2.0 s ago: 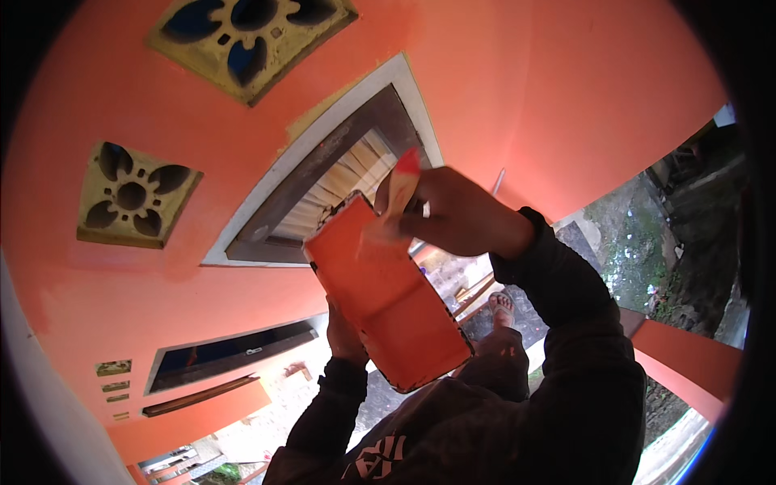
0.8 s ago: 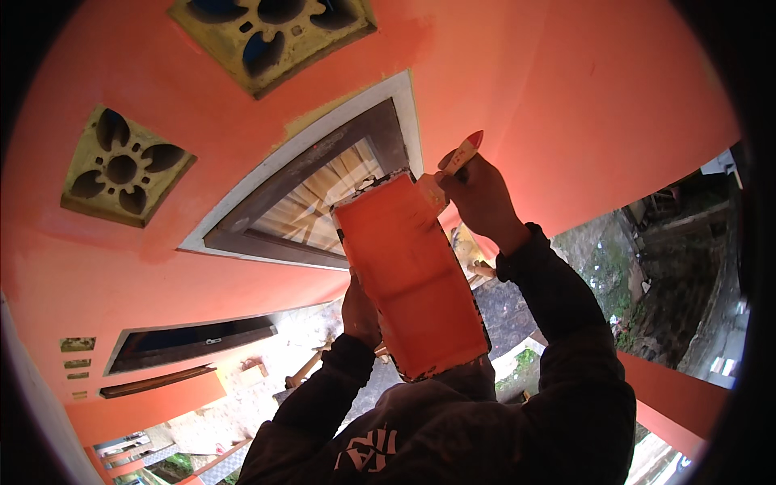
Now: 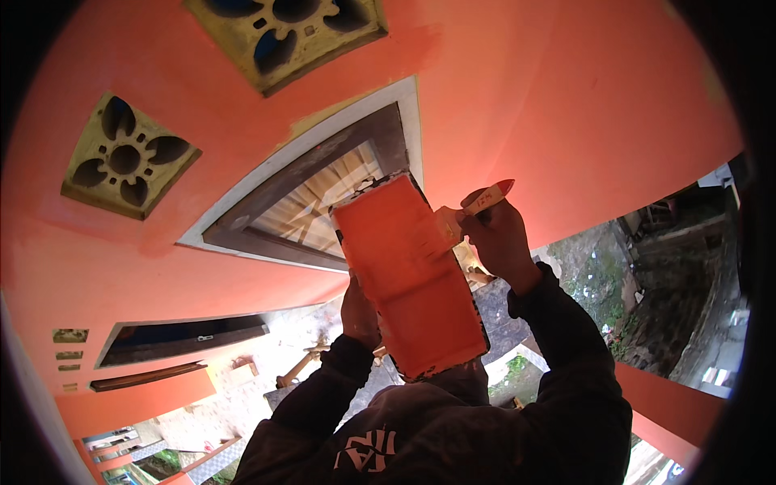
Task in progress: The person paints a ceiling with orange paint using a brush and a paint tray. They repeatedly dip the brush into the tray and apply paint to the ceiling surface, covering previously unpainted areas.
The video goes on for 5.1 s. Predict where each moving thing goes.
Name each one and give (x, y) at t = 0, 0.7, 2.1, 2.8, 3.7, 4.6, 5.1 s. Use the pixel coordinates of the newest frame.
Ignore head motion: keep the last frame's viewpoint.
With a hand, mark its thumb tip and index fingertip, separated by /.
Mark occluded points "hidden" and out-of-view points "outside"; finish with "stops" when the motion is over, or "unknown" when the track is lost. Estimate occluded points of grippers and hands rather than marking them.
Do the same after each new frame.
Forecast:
orange paint tray: (410, 279) (411, 272) (383, 289) (320, 332) (312, 337) (292, 348) (293, 347)
paintbrush with red-tipped wooden handle: (462, 216) (470, 208) (456, 177) (443, 91) (310, 164) (248, 211) (299, 173)
left hand: (351, 269)/(377, 260) (356, 263)/(380, 255) (330, 279)/(358, 271) (270, 332)/(292, 313) (261, 341)/(285, 319) (246, 353)/(266, 333) (247, 352)/(268, 331)
right hand: (459, 214)/(464, 209) (475, 209)/(474, 198) (480, 184)/(481, 176) (424, 102)/(432, 98) (306, 169)/(306, 163) (253, 220)/(252, 218) (292, 180)/(290, 174)

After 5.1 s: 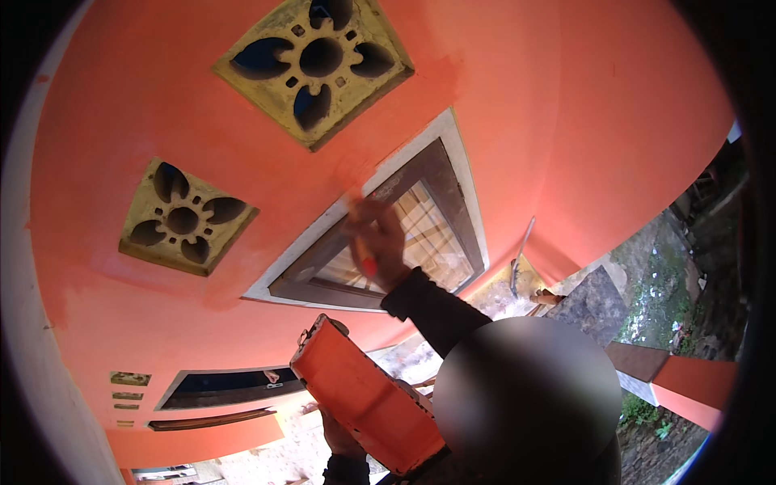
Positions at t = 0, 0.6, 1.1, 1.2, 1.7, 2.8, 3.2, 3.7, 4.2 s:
orange paint tray: (366, 396) (363, 402) (364, 399) (363, 399) (370, 392) (377, 387) (378, 390) (394, 374) (400, 378)
paintbrush with red-tipped wooden handle: (359, 228) (403, 180) (359, 216) (424, 164) (356, 230) (479, 121) (376, 215) (450, 289) (437, 174)
left hand: (319, 404)/(340, 383) (319, 409)/(339, 389) (316, 407)/(335, 387) (315, 408)/(334, 387) (321, 398)/(342, 375) (328, 395)/(348, 371) (329, 402)/(347, 380) (355, 387)/(362, 373) (359, 392)/(368, 375)
right hand: (352, 236)/(350, 229) (392, 198)/(389, 191) (362, 228)/(359, 226) (414, 173)/(413, 170) (357, 236)/(353, 233) (469, 122)/(473, 117) (370, 215)/(362, 207) (452, 288)/(452, 275) (434, 166)/(453, 123)

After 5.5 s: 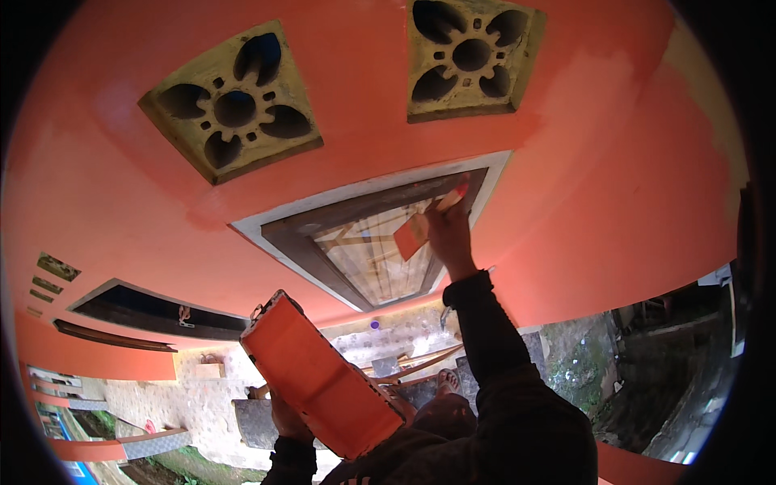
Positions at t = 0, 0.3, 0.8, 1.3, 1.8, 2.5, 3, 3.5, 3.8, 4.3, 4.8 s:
orange paint tray: (319, 378) (322, 379) (316, 382) (316, 376) (328, 367) (335, 358) (363, 356) (363, 359) (367, 357) stops
paintbrush with red-tipped wooden handle: (429, 219) (442, 197) (360, 223) (349, 288) (376, 346) (371, 324) (321, 345) (362, 341) (354, 300) (384, 317) (399, 314)
left hand: (277, 380)/(290, 365) (274, 381)/(290, 366) (271, 385)/(286, 370) (277, 382)/(284, 365) (273, 374)/(299, 359) (300, 366)/(306, 350) (341, 370)/(318, 346) (305, 357)/(334, 350) (313, 357)/(336, 350) (322, 350)/(340, 342) (318, 344)/(341, 338)
right hand: (427, 209)/(444, 181) (445, 186)/(485, 156) (360, 215)/(405, 174) (349, 302)/(333, 267) (381, 353)/(347, 333) (372, 327)/(365, 305) (339, 357)/(323, 352) (362, 345)/(361, 339) (363, 312)/(355, 303) (383, 317)/(385, 312) (402, 314)/(402, 306)

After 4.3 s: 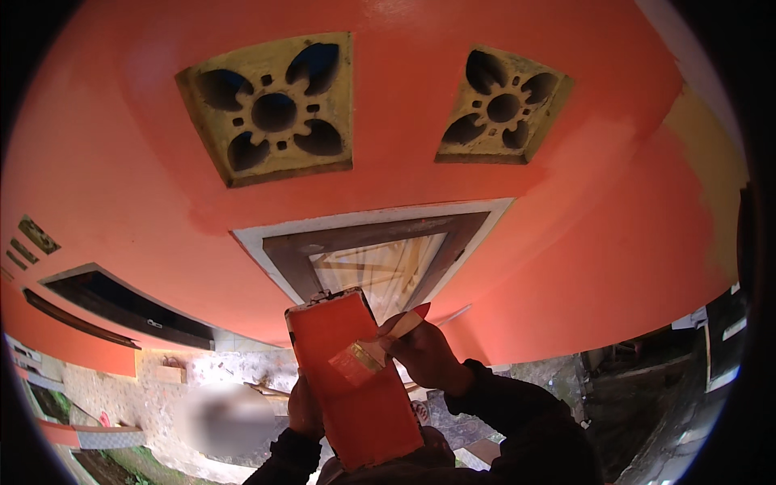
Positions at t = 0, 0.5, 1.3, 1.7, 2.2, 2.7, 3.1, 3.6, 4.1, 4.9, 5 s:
paintbrush with red-tipped wooden handle: (380, 344) (392, 343) (400, 350) (401, 346) (390, 350) (386, 353) (381, 352) (385, 349) (471, 275) (605, 138) (605, 125)
left hand: (310, 372)/(325, 366) (305, 365)/(326, 361) (324, 368)/(329, 358) (334, 374)/(331, 367) (327, 378)/(324, 370) (304, 363)/(328, 358) (299, 361)/(320, 355) (299, 359)/(320, 352) (304, 354)/(319, 348) (313, 367)/(332, 363) (313, 367)/(332, 363)
right hand: (380, 345)/(380, 340) (396, 343)/(395, 335) (401, 351)/(400, 344) (405, 345)/(405, 339) (395, 349)/(393, 342) (382, 356)/(384, 347) (380, 357)/(381, 347) (383, 354)/(383, 346) (491, 281)/(491, 277) (596, 155)/(608, 149) (594, 147)/(605, 139)

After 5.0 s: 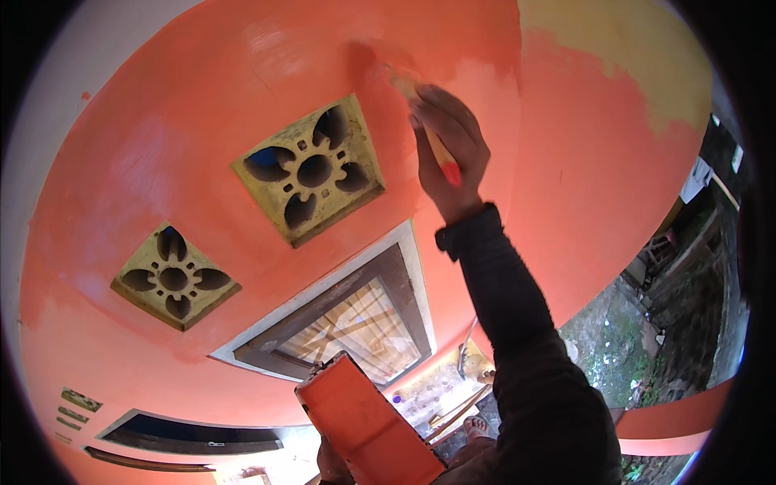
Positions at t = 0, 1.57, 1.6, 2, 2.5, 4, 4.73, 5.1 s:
orange paint tray: (367, 426) (383, 421) (382, 419) (377, 423) (362, 434) (350, 439) (346, 443) (343, 444)
paintbrush with red-tipped wooden handle: (413, 99) (419, 74) (418, 67) (437, 192) (188, 197) (123, 263) (94, 247) (186, 150)
left hand: (316, 429)/(338, 420) (331, 428)/(354, 418) (331, 427)/(354, 417) (331, 432)/(349, 421) (321, 444)/(334, 434) (308, 452)/(324, 443) (311, 456)/(325, 447) (297, 454)/(316, 443)
right hand: (421, 129)/(419, 115) (423, 101)/(412, 90) (423, 101)/(412, 88) (451, 198)/(443, 197) (209, 199)/(188, 183) (141, 256)/(119, 241) (107, 245)/(95, 236) (180, 158)/(183, 147)

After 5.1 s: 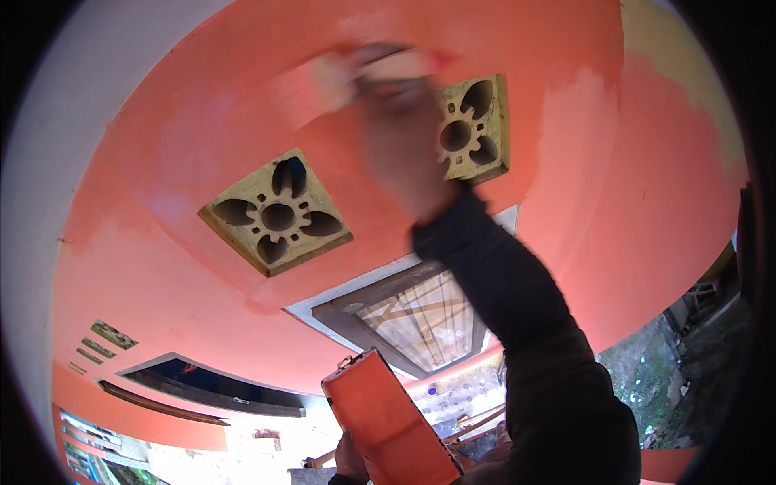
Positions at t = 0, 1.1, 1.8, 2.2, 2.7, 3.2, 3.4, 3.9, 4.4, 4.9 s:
orange paint tray: (388, 424) (399, 428) (457, 400) (500, 389) (554, 375) (575, 363) (575, 368) (565, 372) (558, 369) (557, 362)
paintbrush with red-tipped wooden handle: (358, 76) (367, 168) (567, 441) (582, 456) (653, 356) (588, 385) (593, 385) (585, 396) (578, 385) (570, 375)
left hand: (339, 426)/(359, 419) (356, 425)/(376, 419) (416, 386)/(438, 380) (470, 371)/(480, 374) (534, 351)/(537, 351) (554, 334)/(561, 342) (554, 338)/(561, 344) (543, 341)/(552, 349) (537, 336)/(546, 346) (541, 331)/(546, 340)
right hand: (351, 81)/(352, 73) (380, 186)/(361, 181) (560, 441)/(561, 436) (580, 453)/(581, 456) (660, 356)/(660, 354) (587, 395)/(587, 385) (594, 393)/(589, 384) (587, 401)/(584, 391) (581, 395)/(582, 379) (572, 400)/(570, 389)

